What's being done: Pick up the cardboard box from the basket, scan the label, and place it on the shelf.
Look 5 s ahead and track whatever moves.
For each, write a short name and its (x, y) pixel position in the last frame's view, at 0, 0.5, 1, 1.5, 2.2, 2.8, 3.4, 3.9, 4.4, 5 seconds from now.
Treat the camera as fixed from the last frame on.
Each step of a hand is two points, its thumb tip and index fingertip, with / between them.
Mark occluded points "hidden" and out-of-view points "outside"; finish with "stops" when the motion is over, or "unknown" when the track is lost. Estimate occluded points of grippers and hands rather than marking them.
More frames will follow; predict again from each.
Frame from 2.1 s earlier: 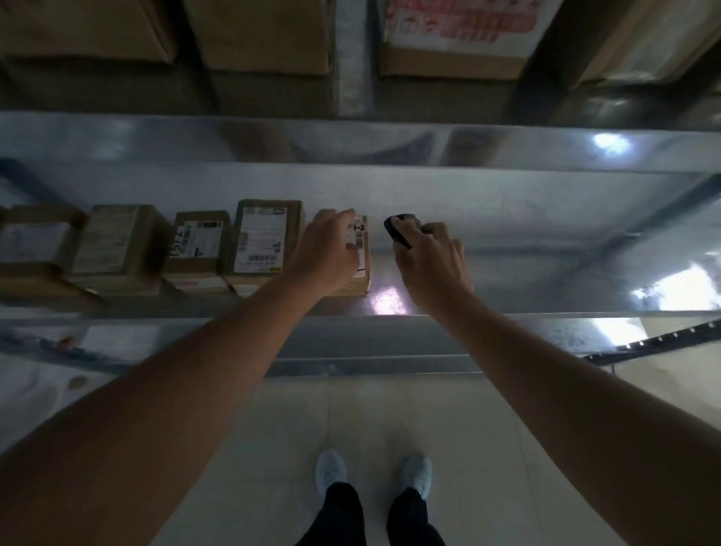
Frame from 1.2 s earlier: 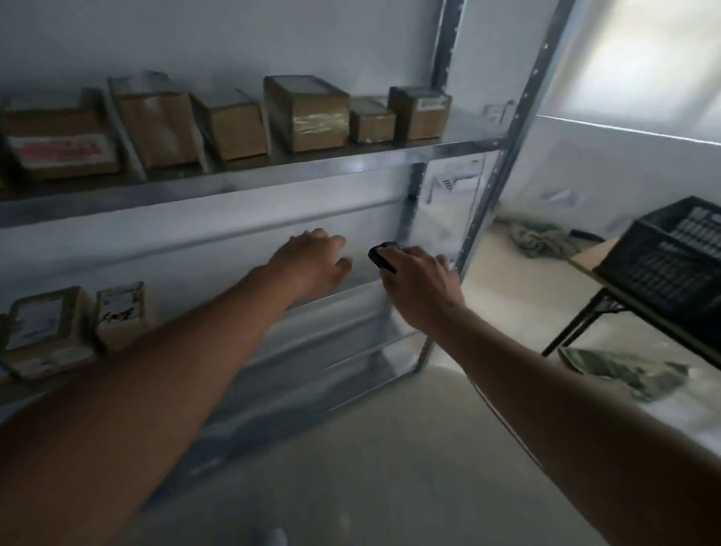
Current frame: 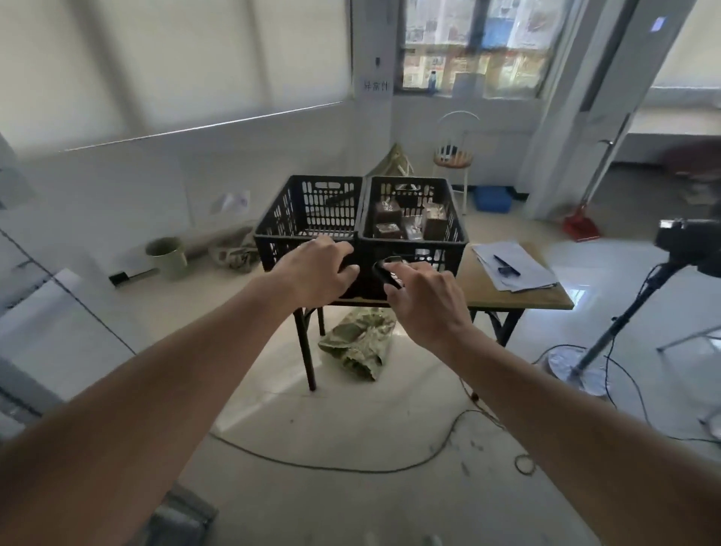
small black barcode scanner: (388, 271) (449, 217) (427, 203) (412, 214) (414, 223) (416, 223) (424, 204) (422, 182) (419, 173) (414, 178)
small cardboard box with handwritten label: (389, 232) (389, 232) (389, 232) (389, 232) (394, 232) (396, 237) (402, 213) (401, 173) (395, 162) (388, 168)
left hand: (358, 264)/(350, 245) (418, 220)/(409, 210) (404, 212)/(401, 208) (397, 226)/(392, 220) (392, 230)/(379, 222) (395, 227)/(391, 230) (407, 217)/(389, 203) (400, 181)/(392, 167) (394, 173)/(385, 159) (383, 166)/(376, 161)
right hand: (386, 283)/(387, 260) (451, 221)/(448, 211) (427, 206)/(428, 201) (411, 214)/(412, 213) (413, 222)/(412, 221) (416, 222)/(415, 221) (423, 204)/(422, 200) (424, 181)/(420, 175) (421, 175)/(414, 167) (416, 180)/(408, 174)

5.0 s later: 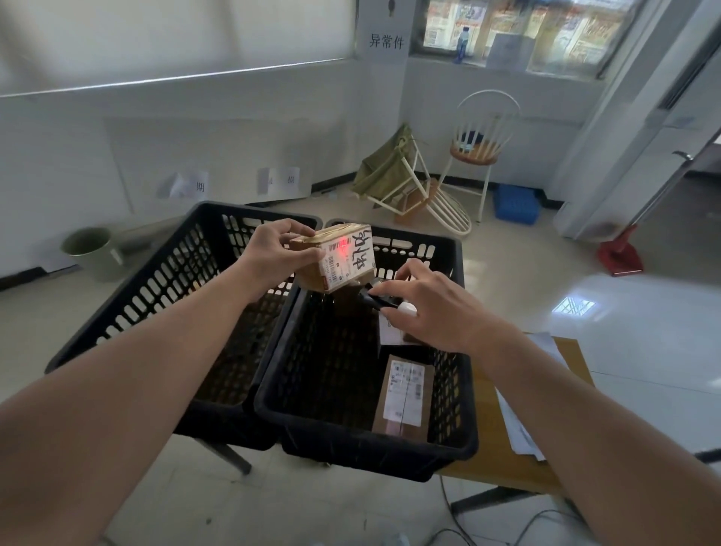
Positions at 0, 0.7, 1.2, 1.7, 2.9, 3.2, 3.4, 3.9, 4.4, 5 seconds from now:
small black barcode scanner: (381, 301) (374, 249) (280, 219) outside hidden hidden hidden hidden hidden hidden
small cardboard box with handwritten label: (336, 257) (318, 223) (223, 242) hidden hidden hidden hidden hidden hidden hidden
left hand: (325, 252)/(314, 236) (300, 242)/(302, 202) (215, 311)/(172, 222) unknown
right hand: (383, 308)/(371, 285) (368, 249)/(366, 225) (283, 227)/(269, 190) unknown

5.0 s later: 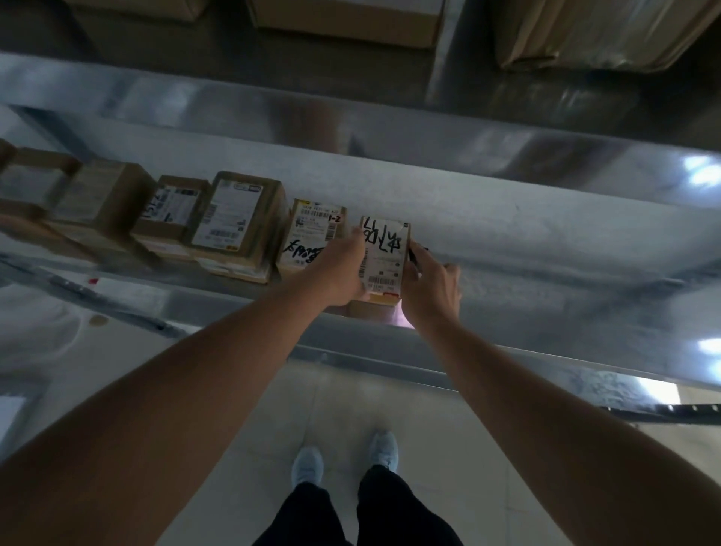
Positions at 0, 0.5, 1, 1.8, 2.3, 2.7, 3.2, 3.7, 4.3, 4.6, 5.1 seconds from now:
small black barcode scanner: (416, 257) (419, 244) (444, 252) hidden hidden hidden hidden hidden hidden hidden hidden
left hand: (366, 297)/(363, 238) (362, 279)/(364, 244) (371, 259)/(374, 241) outside unknown
right hand: (413, 254)/(410, 233) (418, 246)/(429, 224) (442, 261)/(445, 224) unknown

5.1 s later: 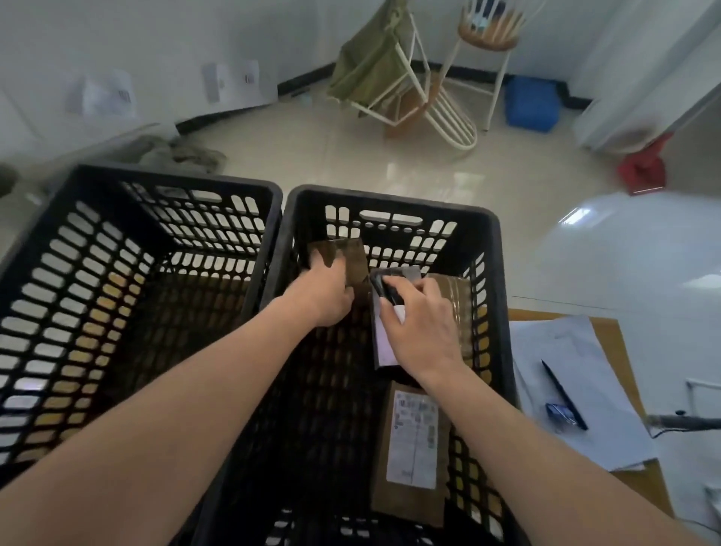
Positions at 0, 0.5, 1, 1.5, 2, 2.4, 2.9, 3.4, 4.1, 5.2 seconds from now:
small black barcode scanner: (386, 287) (402, 282) (408, 287) (413, 297) (427, 303) (434, 321) (437, 386) (399, 487) (428, 512) (426, 523)
taped brown cardboard box with printed label: (342, 263) (342, 270) (351, 297) (349, 303) (362, 299) (362, 284) (343, 283) (308, 317) (301, 309) (298, 302)
left hand: (348, 287)/(338, 251) (350, 294)/(342, 278) (348, 316)/(334, 265) (337, 269)/(318, 260) (370, 298)/(342, 277) (373, 325)/(351, 276) (339, 345)/(328, 285) (274, 406)/(274, 331) (262, 422)/(255, 326) (259, 409)/(250, 312)
right hand: (384, 298)/(389, 274) (400, 292)/(403, 269) (407, 299)/(410, 275) (411, 309)/(414, 284) (419, 311)/(423, 282) (434, 333)/(425, 293) (437, 416)/(410, 362) (399, 528)/(377, 442) outside/(396, 468) outside/(400, 473)

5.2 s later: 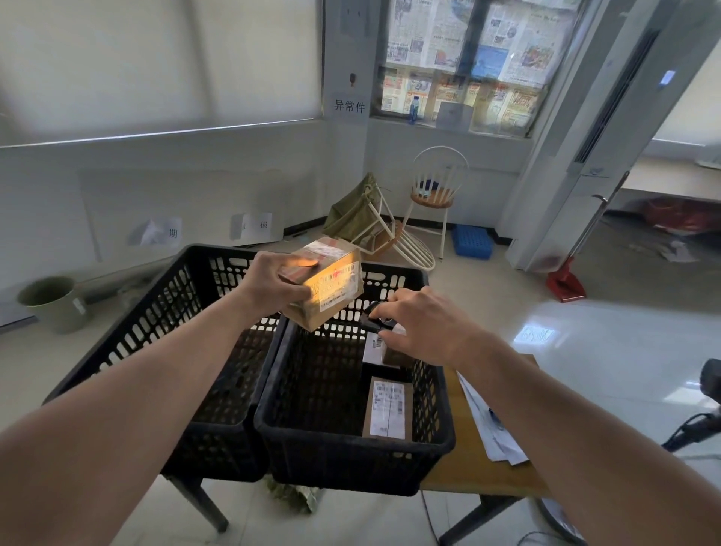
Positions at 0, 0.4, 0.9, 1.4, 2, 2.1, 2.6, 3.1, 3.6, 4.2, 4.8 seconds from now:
small black barcode scanner: (377, 317) (385, 323) (382, 317) (372, 257) (196, 284) (97, 334) hidden hidden hidden hidden hidden
taped brown cardboard box with printed label: (321, 283) (314, 283) (326, 281) (313, 260) (131, 393) outside hidden hidden hidden hidden hidden
left hand: (311, 296)/(309, 263) (307, 298)/(313, 266) (314, 293)/(317, 257) (302, 295)/(273, 238) (167, 491)/(8, 391) outside unknown
right hand: (376, 329)/(368, 306) (387, 334)/(377, 310) (382, 325)/(375, 306) (370, 260)/(369, 241) (214, 320)/(183, 272) (130, 384)/(77, 326) unknown

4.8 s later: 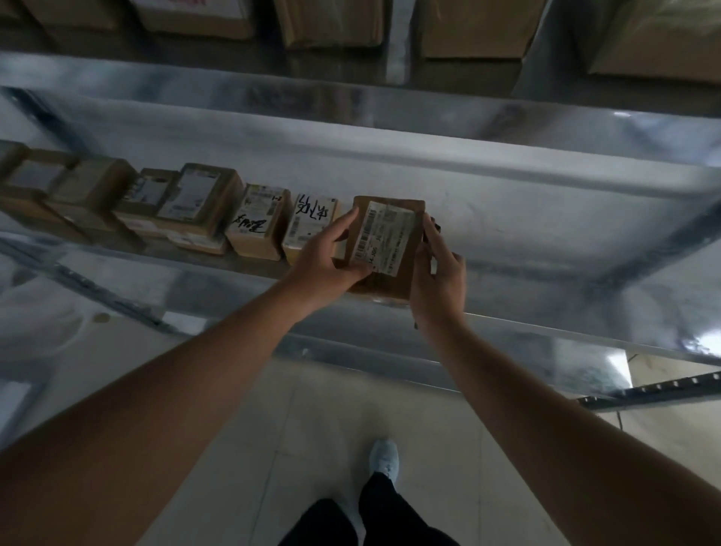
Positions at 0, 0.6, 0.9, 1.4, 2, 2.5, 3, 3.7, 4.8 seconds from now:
small black barcode scanner: (433, 231) (420, 220) (409, 228) (409, 224) (427, 218) (600, 408) hidden hidden hidden
taped brown cardboard box with printed label: (384, 248) (377, 230) (373, 234) (372, 233) (361, 242) (361, 242) (361, 242) hidden hidden
left hand: (371, 269)/(355, 205) (371, 252)/(357, 194) (367, 256)/(353, 200) (361, 250)/(364, 215) (372, 227)/(376, 183) (484, 399)/(512, 291) unknown
right hand: (424, 238)/(430, 213) (411, 218)/(417, 203) (405, 221)/(409, 207) (407, 226)/(410, 207) (426, 235)/(424, 200) (578, 446)/(601, 359) unknown

